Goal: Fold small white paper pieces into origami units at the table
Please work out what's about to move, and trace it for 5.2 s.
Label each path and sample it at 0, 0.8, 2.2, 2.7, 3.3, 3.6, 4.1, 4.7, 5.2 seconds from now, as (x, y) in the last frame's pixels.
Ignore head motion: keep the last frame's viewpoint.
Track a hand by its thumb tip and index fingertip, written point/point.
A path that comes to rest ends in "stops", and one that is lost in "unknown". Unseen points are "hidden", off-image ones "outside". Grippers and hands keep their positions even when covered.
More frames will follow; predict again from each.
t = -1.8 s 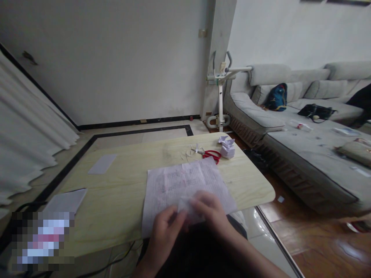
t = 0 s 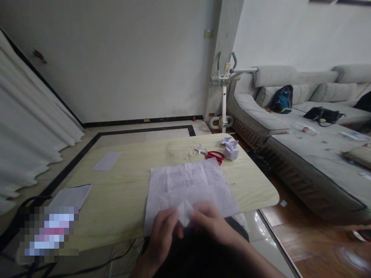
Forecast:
left hand: (179, 209)/(180, 232) (181, 211)/(180, 231) (189, 216)/(188, 233) (187, 209)/(186, 215) (187, 208)/(188, 213) (188, 212)/(187, 221) (191, 217)/(190, 225) (184, 213)/(184, 223) (190, 217)/(191, 226)
right hand: (190, 210)/(196, 229) (190, 212)/(190, 231) (190, 207)/(198, 215) (190, 204)/(194, 210) (191, 204)/(192, 207) (193, 203)/(196, 209) (193, 204)/(196, 212) (193, 204)/(192, 208) (194, 206)/(194, 213)

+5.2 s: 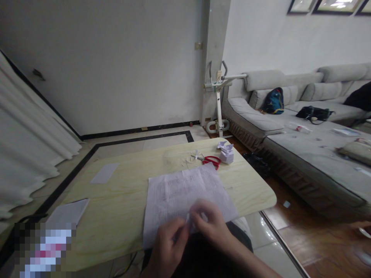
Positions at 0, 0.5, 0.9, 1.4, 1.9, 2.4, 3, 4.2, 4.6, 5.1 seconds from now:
small folded white paper: (189, 221) (187, 218) (183, 215) (179, 213) (181, 216) (186, 216) (186, 219) (188, 222) (184, 216) (182, 216)
left hand: (189, 225)/(190, 235) (186, 223)/(187, 233) (179, 219)/(181, 220) (176, 215)/(178, 213) (178, 215)/(181, 225) (179, 218)/(182, 216) (179, 215)/(184, 221) (182, 218)/(184, 225) (189, 225)/(184, 205) (181, 214)/(183, 212)

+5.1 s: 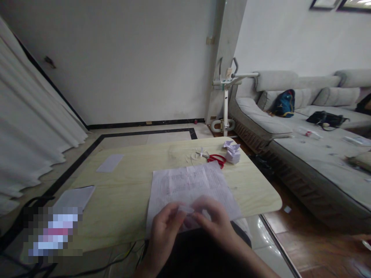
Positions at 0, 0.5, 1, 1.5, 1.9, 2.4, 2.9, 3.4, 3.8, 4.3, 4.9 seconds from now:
left hand: (185, 208)/(186, 207) (189, 215)/(190, 211) (186, 216)/(193, 209) (186, 216)/(193, 210) (185, 219)/(195, 212) (186, 212)/(191, 208) (187, 211)/(188, 208) (186, 210)/(186, 226) (191, 217)/(190, 227) (186, 212)/(185, 226) (185, 210)/(186, 217)
right hand: (192, 212)/(193, 214) (194, 211)/(195, 217) (195, 210)/(194, 214) (193, 210)/(194, 214) (194, 211)/(198, 216) (193, 208)/(192, 211) (192, 207)/(194, 214) (189, 209)/(193, 215) (193, 207)/(198, 216) (192, 209)/(197, 219) (194, 206)/(199, 220)

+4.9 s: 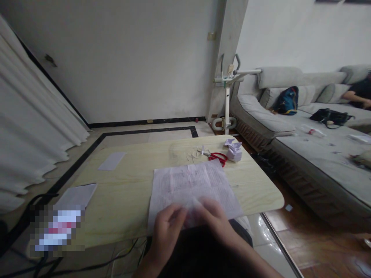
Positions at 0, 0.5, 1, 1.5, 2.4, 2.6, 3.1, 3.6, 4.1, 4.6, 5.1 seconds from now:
small folded white paper: (192, 206) (190, 212) (192, 213) (189, 215) (192, 207) (191, 208) (192, 206) (192, 205) (191, 211) (189, 216) (189, 221)
left hand: (186, 207)/(188, 214) (181, 207)/(184, 218) (183, 210)/(182, 225) (182, 210)/(180, 224) (187, 208)/(190, 211) (187, 206)/(188, 213) (189, 207)/(190, 210) (189, 205)/(190, 214) (182, 208)/(184, 222) (181, 211)/(179, 227) (183, 215)/(180, 231)
right hand: (196, 204)/(200, 218) (194, 210)/(192, 218) (195, 217)/(185, 208) (193, 218)/(182, 211) (194, 206)/(199, 223) (192, 207)/(196, 222) (193, 205)/(198, 223) (194, 203)/(199, 223) (195, 210)/(188, 210) (195, 217)/(185, 212) (196, 222)/(181, 213)

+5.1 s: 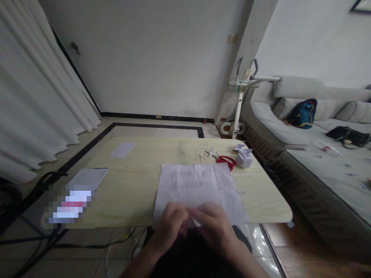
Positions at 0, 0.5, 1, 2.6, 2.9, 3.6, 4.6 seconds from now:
small folded white paper: (193, 219) (202, 207) (202, 206) (193, 207) (195, 207) (198, 211) (194, 208)
left hand: (188, 212)/(184, 227) (196, 208)/(195, 212) (196, 208)/(200, 216) unknown
right hand: (199, 221)/(186, 209) (203, 202)/(205, 217) (200, 203)/(198, 219) (198, 208)/(196, 220) (199, 206)/(199, 221) (201, 207)/(202, 223) (197, 207)/(199, 221)

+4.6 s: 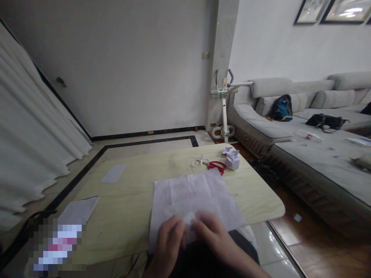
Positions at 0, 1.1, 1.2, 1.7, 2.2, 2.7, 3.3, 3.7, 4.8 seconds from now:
small folded white paper: (190, 221) (189, 230) (188, 229) (193, 219) (191, 220) (192, 222) (193, 219) (194, 219) (193, 213)
left hand: (184, 223)/(185, 229) (188, 236)/(187, 225) (189, 235)/(188, 225) (191, 223)/(192, 236) (188, 225)/(189, 236) (194, 229)/(195, 241) (190, 223)/(191, 239) (190, 222)/(192, 230) unknown
right hand: (192, 219)/(196, 234) (193, 220)/(196, 229) (192, 221)/(195, 230) (194, 214)/(198, 224) (192, 219)/(197, 227) (192, 218)/(192, 222) (196, 213)/(198, 215) (197, 214)/(198, 211) (195, 219)/(192, 208)

